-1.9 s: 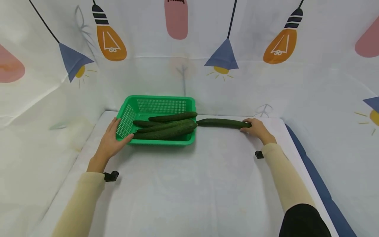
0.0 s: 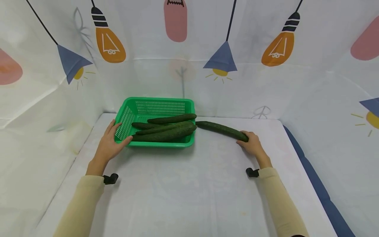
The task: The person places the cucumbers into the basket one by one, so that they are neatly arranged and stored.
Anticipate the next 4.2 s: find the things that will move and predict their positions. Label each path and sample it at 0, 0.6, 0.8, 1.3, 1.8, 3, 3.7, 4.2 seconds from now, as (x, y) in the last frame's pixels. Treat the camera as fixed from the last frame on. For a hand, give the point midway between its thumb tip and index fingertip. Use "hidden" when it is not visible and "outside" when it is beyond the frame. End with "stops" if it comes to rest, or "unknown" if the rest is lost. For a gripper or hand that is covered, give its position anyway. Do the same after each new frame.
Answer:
long dark green cucumber: (222, 129) (221, 131) (220, 133) (222, 122) (216, 117) (178, 112) (161, 118) (154, 128)
right hand: (241, 137) (239, 142) (237, 143) (236, 141) (234, 132) (200, 117) (179, 111) (171, 119)

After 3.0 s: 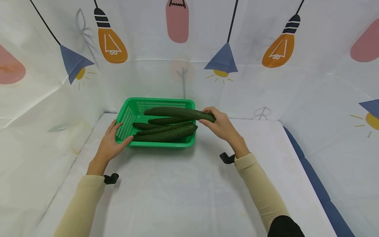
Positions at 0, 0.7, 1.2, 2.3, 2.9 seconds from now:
long dark green cucumber: (179, 113) (162, 118) (155, 128) (160, 128) (160, 128)
right hand: (201, 117) (180, 111) (172, 119) (197, 121) (234, 127)

